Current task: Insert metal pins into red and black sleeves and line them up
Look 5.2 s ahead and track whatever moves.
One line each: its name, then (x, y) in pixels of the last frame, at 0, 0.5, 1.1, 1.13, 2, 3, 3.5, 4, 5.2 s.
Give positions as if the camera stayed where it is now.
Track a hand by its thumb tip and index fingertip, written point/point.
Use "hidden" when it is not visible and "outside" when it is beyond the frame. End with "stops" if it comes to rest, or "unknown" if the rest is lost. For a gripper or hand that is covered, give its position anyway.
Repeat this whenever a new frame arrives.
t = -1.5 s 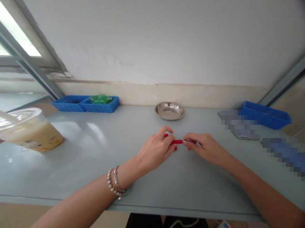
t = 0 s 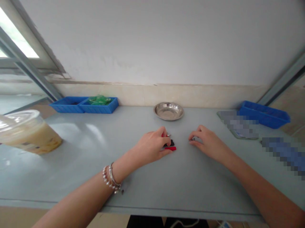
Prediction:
red sleeve: (171, 149) (170, 151) (175, 143) (175, 143) (176, 140) (175, 140) (158, 126) (158, 132) hidden
metal pin tip: (192, 139) (189, 137) (183, 143) (184, 143) (184, 139) (183, 140) (164, 124) (164, 131) hidden
left hand: (172, 152)/(169, 147) (169, 155)/(168, 150) (171, 147)/(172, 143) (171, 147)/(172, 143) (172, 144)/(172, 142) (172, 144)/(172, 141) (156, 128)/(156, 127) (156, 130)/(159, 131) (168, 150)/(167, 144)
right hand: (191, 141)/(189, 141) (189, 139)/(187, 138) (183, 146)/(184, 143) (183, 147)/(184, 143) (182, 145)/(181, 137) (183, 140)/(186, 147) (189, 133)/(191, 137) (194, 137)/(196, 136) (187, 143)/(187, 141)

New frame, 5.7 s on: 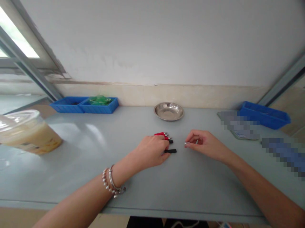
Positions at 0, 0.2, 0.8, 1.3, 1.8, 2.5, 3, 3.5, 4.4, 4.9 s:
black sleeve: (171, 151) (174, 146) (176, 145) (176, 143) (176, 144) (177, 144) (159, 125) (158, 132) hidden hidden
metal pin tip: (186, 144) (185, 145) (184, 143) (184, 142) (185, 142) (186, 143) (166, 123) (164, 131) hidden hidden
left hand: (168, 155)/(166, 150) (172, 150)/(170, 147) (173, 149)/(173, 146) (173, 148)/(171, 143) (174, 148)/(173, 145) (175, 147)/(173, 145) (158, 129)/(156, 127) (155, 131)/(155, 131) (169, 145)/(167, 141) (170, 149)/(168, 145)
right hand: (186, 145)/(187, 145) (185, 147)/(186, 146) (183, 146)/(185, 145) (182, 145)/(181, 142) (182, 145)/(186, 147) (183, 146)/(189, 152) (232, 115)/(233, 114) unknown

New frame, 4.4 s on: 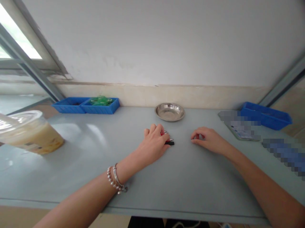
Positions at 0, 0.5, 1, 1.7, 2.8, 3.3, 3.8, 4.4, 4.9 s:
black sleeve: (170, 143) (170, 146) (176, 144) stops
metal pin tip: (192, 139) (193, 137) (186, 143) stops
left hand: (170, 146)/(168, 141) (171, 150)/(169, 146) (175, 147)/(172, 145) (175, 147)/(174, 144) (175, 146)/(174, 143) (174, 146)/(173, 142) (175, 147)/(174, 144) (175, 148)/(175, 145) (176, 148)/(175, 146)
right hand: (192, 140)/(191, 140) (193, 138)/(193, 139) (186, 145)/(187, 144) (184, 146)/(185, 143) (183, 144)/(181, 141) (183, 144)/(185, 148) stops

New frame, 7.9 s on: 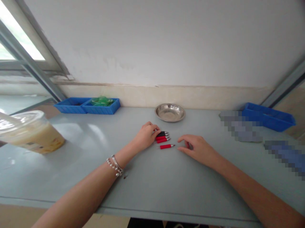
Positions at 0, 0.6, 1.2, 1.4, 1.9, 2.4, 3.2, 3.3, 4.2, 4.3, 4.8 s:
red sleeve: (166, 146) (168, 148) (175, 143) (175, 143) (177, 144) (177, 142) (177, 142) (177, 142) (179, 143) (180, 143) (172, 155)
metal pin tip: (173, 146) (175, 147) (183, 142) (183, 142) (184, 142) (185, 141) (185, 139) (185, 139) (186, 140) (188, 139) (193, 136)
left hand: (160, 131)/(161, 132) (164, 133)/(163, 132) (173, 147)/(169, 143) (173, 146)/(169, 142) (175, 148)/(171, 148) (176, 147)/(173, 146) (176, 147)/(172, 146) (176, 146)/(173, 146) (178, 145)/(173, 152) (178, 147)/(172, 152) (170, 157)/(166, 158)
right hand: (179, 148)/(177, 144) (175, 148)/(173, 147) (182, 143)/(181, 144) (182, 142)/(181, 144) (182, 141)/(188, 150) (183, 138)/(189, 149) (183, 140)/(184, 146) (183, 139)/(186, 147) (184, 142)/(184, 143) (184, 141)/(185, 144) (193, 137)/(195, 140)

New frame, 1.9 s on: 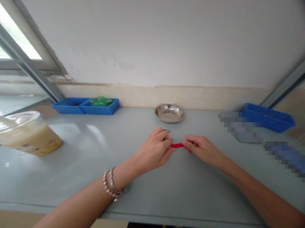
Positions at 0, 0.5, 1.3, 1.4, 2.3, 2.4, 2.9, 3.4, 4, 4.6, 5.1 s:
red sleeve: (164, 148) (164, 148) (164, 148) (164, 148) (164, 148) (164, 148) (166, 148) (168, 148) (169, 144) (178, 143) (178, 141)
red sleeve: (177, 146) (177, 144) (177, 143) (177, 143) (180, 145) (180, 145) (172, 157) stops
metal pin tip: (168, 139) (168, 139) (168, 139) (168, 139) (168, 139) (168, 139) (168, 139) (173, 147) (176, 142) (180, 141) (183, 140)
metal pin tip: (184, 143) (185, 143) (185, 141) (186, 141) (187, 142) (189, 141) (194, 137) (196, 138) hidden hidden hidden
left hand: (176, 150)/(171, 149) (176, 149)/(173, 148) (176, 149)/(173, 148) (176, 148)/(173, 148) (178, 148)/(173, 154) (178, 149)/(173, 154) (171, 160)/(166, 160) (171, 153)/(165, 151) (164, 145)/(162, 145) (173, 146)/(170, 146) (172, 144)/(171, 142)
right hand: (182, 143)/(189, 152) (184, 139)/(189, 151) (183, 142)/(185, 147) (184, 140)/(186, 149) (185, 144)/(185, 145) (184, 143)/(186, 145) (194, 138)/(196, 142) (196, 138)/(197, 139) (191, 134)/(192, 137) (183, 139)/(191, 153) (184, 139)/(188, 150)

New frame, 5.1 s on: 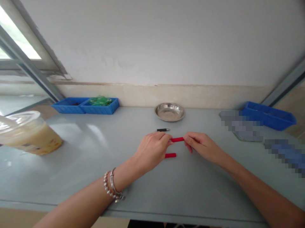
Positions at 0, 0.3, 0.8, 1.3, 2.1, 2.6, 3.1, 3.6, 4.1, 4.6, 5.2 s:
red sleeve: (177, 139) (177, 139) (177, 140) (178, 144) (168, 149) stops
red sleeve: (166, 141) (166, 141) (166, 141) (166, 141) (166, 141) (164, 140) (177, 141) (177, 140) (177, 140) (173, 136) (164, 144)
metal pin tip: (183, 138) (185, 138) (186, 138) (188, 141) (201, 143) (202, 144) (202, 144) (202, 144) (202, 144) (202, 144) hidden
metal pin tip: hidden hidden hidden hidden (169, 141) (171, 139) (184, 141) (187, 138) (190, 135) (193, 133) (195, 139)
left hand: (172, 143)/(171, 140) (171, 141)/(170, 139) (171, 142)/(171, 143) (175, 145)/(171, 155) (163, 141)/(162, 142) (161, 141)/(160, 140) (171, 143)/(172, 141) (171, 142)/(172, 140) (170, 142)/(172, 141) (169, 138)/(170, 136) (161, 141)/(161, 141)
right hand: (184, 137)/(188, 148) (183, 140)/(185, 145) (184, 140)/(183, 140) (186, 145)/(185, 144) (203, 145)/(200, 144) (196, 134)/(198, 136) (184, 139)/(187, 149) (184, 138)/(187, 148) (183, 138)/(184, 142) (193, 134)/(193, 134) (195, 140)/(196, 141)

